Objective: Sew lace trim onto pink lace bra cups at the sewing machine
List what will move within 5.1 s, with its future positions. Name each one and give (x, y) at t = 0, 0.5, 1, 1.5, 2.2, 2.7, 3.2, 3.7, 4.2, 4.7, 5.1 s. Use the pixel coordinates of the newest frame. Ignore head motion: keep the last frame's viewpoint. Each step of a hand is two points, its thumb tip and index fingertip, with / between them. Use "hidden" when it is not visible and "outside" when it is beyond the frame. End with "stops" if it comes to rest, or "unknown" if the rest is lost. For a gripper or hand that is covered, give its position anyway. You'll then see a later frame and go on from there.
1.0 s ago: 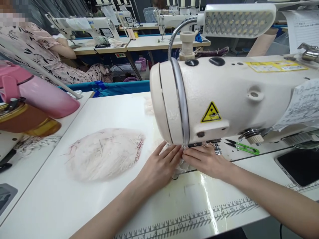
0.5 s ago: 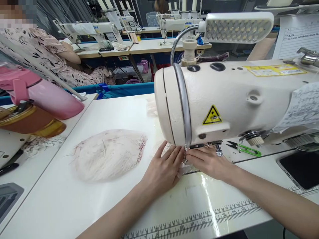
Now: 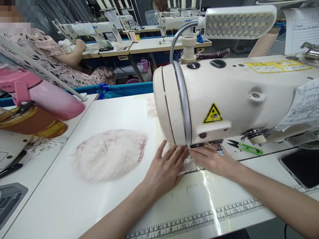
pale pink lace bra cup with trim: (187, 163) (189, 160) (187, 160) (187, 161) (180, 157) (181, 158) (181, 157) (177, 147) (184, 166) stops
left hand: (184, 166)/(189, 151) (184, 165)/(189, 149) (177, 162)/(185, 159) (177, 162)/(185, 158) (182, 172)/(181, 176) (185, 171)/(181, 175) (183, 170)/(181, 174) (184, 171)/(188, 167) (181, 170)/(189, 152) stops
right hand: (198, 153)/(191, 151) (199, 150)/(194, 150) (201, 152)/(190, 151) (195, 156)/(188, 157) (191, 170)/(189, 171) (190, 174)/(190, 172) (192, 172)/(189, 169) (192, 173)/(190, 175) (193, 170)/(187, 173) (192, 167)/(188, 171) (195, 160)/(191, 166)

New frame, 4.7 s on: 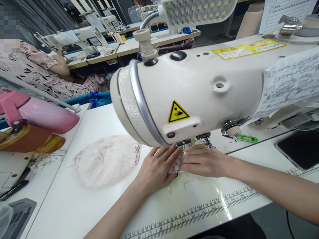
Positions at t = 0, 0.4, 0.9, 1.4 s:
pale pink lace bra cup with trim: (178, 163) (179, 162) (181, 161) (184, 157)
left hand: (175, 168)/(182, 149) (176, 167)/(183, 148) (176, 166)/(184, 148) (177, 166)/(186, 157)
right hand: (187, 163)/(184, 168) (189, 157)/(186, 163) (195, 150)/(193, 158) (192, 152)/(188, 155)

